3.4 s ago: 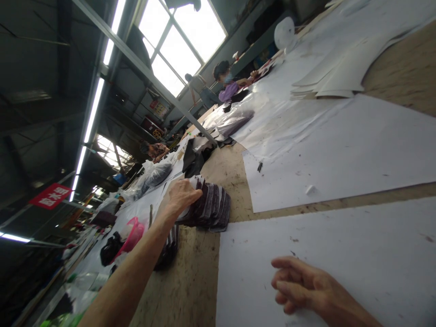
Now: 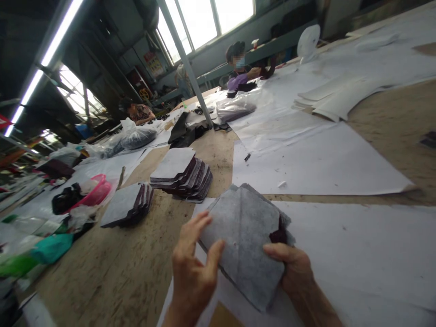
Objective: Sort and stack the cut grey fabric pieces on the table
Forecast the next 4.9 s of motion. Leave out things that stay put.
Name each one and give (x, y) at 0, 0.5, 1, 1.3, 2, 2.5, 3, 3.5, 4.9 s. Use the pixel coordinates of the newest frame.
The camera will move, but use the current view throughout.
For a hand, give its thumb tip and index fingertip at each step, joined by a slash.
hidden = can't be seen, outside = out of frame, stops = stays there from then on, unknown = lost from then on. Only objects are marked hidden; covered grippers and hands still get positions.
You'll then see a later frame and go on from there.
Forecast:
thick stack of grey and maroon fabric pieces: (244, 243) (236, 256) (232, 252) (229, 242) (233, 256) (229, 236) (239, 230) (239, 226) (226, 224)
left hand: (221, 240)/(214, 220) (217, 250)/(218, 223) (214, 246)/(205, 223) (206, 238)/(195, 224) (202, 233)/(203, 220) (206, 227)/(203, 218) (224, 240)/(218, 220) (224, 234)/(220, 220) (224, 238)/(218, 224)
right hand: (264, 248)/(252, 239) (257, 255)/(246, 229) (254, 243)/(250, 220) (245, 242)/(250, 224) (255, 251)/(249, 219) (252, 239)/(250, 225) (253, 249)/(259, 234) (250, 233)/(257, 223) (250, 242)/(235, 229)

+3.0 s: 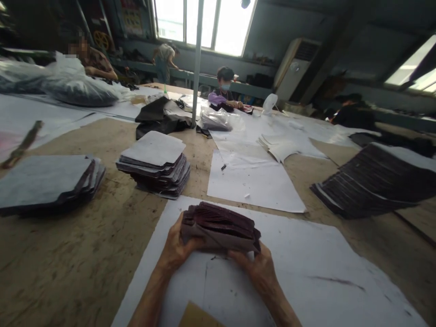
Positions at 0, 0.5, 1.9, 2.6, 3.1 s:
thick stack of grey and maroon fabric pieces: (221, 230) (220, 226) (216, 223) (211, 240) (214, 239)
left hand: (204, 238)/(200, 219) (206, 233)/(201, 219) (204, 237)/(199, 223) (197, 224)/(200, 216) (199, 230)/(201, 216)
right hand: (233, 246)/(237, 234) (231, 233)/(235, 224) (245, 240)/(238, 228) (231, 275)/(214, 259) (241, 270)/(224, 250)

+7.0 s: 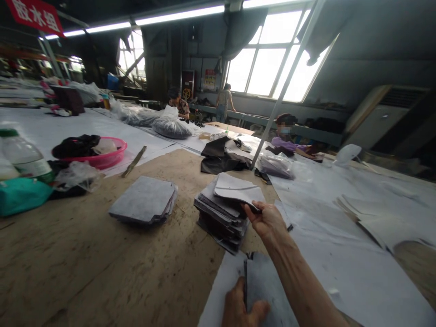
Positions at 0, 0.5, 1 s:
right hand: (252, 201)/(256, 198) (237, 204)/(242, 202) unknown

